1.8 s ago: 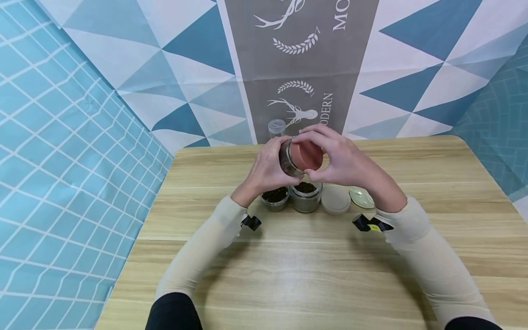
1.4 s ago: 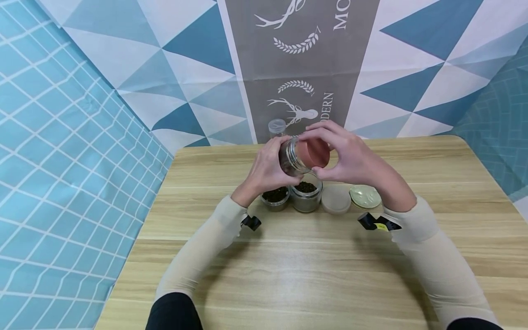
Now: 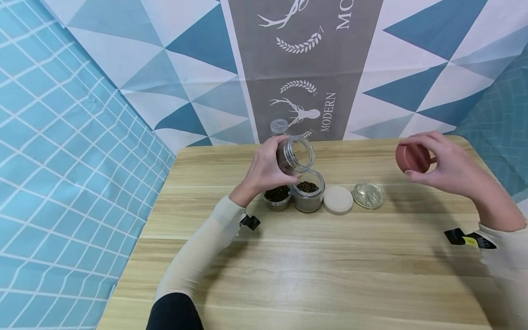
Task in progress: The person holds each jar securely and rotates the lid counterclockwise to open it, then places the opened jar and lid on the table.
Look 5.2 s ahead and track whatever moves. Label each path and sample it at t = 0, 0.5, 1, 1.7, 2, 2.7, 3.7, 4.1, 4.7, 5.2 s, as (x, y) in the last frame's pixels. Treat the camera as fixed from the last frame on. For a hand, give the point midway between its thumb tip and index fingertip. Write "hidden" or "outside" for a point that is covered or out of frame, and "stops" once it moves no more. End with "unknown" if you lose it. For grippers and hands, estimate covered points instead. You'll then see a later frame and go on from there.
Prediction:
clear jar of coffee beans: (295, 156) (296, 156) (296, 156) (297, 156) (296, 156) (287, 150) (241, 152) (235, 154) (240, 168) (244, 182)
red jar lid: (412, 159) (408, 172) (401, 182) (397, 193) stops
left hand: (291, 157) (292, 157) (292, 157) (292, 157) (292, 157) (284, 152) (243, 151) (237, 149) (241, 167) (244, 180)
right hand: (403, 160) (400, 175) (392, 187) (390, 198) (387, 199) (391, 194) (390, 192) (389, 193) stops

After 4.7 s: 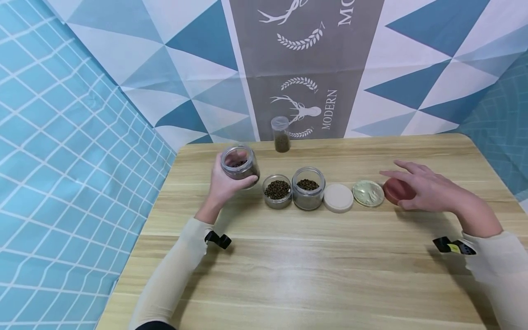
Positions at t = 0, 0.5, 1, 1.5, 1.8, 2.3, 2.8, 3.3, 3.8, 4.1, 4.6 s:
clear jar of coffee beans: (240, 166) (244, 180) (246, 184) stops
left hand: (241, 165) (244, 177) (246, 183) (247, 184) (248, 186) (247, 186) (242, 172) (241, 167) (244, 168) stops
right hand: (390, 191) (387, 190) (384, 189) (380, 189) (378, 189) (374, 187) (374, 184) (367, 180) (356, 165) (350, 151) (325, 135)

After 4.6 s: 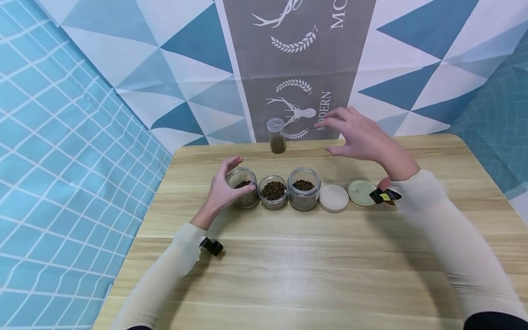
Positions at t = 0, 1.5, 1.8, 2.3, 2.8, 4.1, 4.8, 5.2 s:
small clear plastic bottle: (277, 139) (277, 139) (277, 139) (280, 141) (286, 146) (280, 135) (279, 131) (282, 136)
small translucent bottle cap: (275, 124) (275, 124) (275, 124) (277, 127) (283, 131) (280, 120) (285, 117) (294, 124)
right hand: (319, 136) (272, 134) (272, 135) (273, 136) (274, 138) (269, 125) (272, 120) (280, 125)

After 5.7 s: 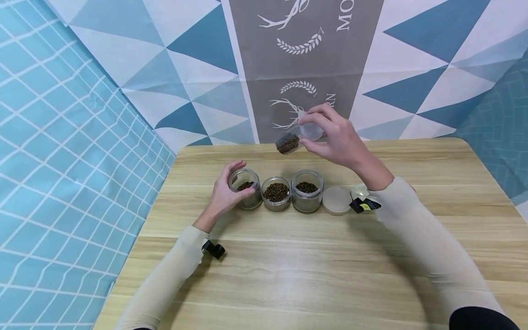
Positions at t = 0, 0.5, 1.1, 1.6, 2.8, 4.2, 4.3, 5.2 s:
small clear plastic bottle: (295, 139) (309, 145) (315, 148) (314, 149) (308, 154) stops
small translucent bottle cap: (311, 130) (327, 138) (335, 143) (334, 144) (329, 151) (323, 153) stops
left hand: (244, 175) (243, 176) (241, 159) (255, 155) (303, 153) (311, 151) (311, 151) (309, 159)
right hand: (297, 130) (314, 139) (322, 142) (322, 145) (318, 152) (311, 156) stops

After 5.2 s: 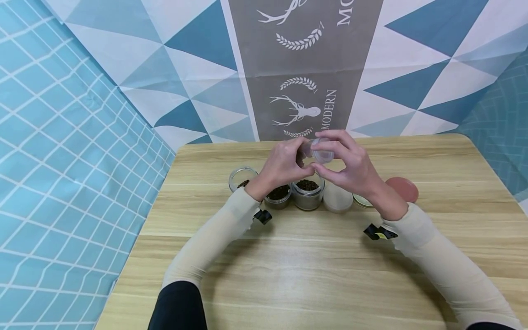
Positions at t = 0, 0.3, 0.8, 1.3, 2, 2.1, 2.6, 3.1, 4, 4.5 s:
left hand: (309, 157) (302, 154) (302, 156) (301, 158) (300, 163) stops
right hand: (311, 155) (317, 145) (314, 142) (308, 150) (310, 159) (310, 160) (312, 159) (318, 146) (307, 154) (307, 156)

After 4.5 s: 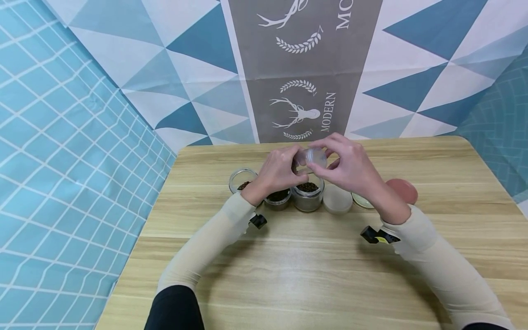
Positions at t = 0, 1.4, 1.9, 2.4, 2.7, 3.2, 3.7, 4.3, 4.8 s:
right hand: (306, 157) (306, 164) (312, 156) (316, 143) (312, 146) (307, 155) (307, 160) (308, 167) (310, 162)

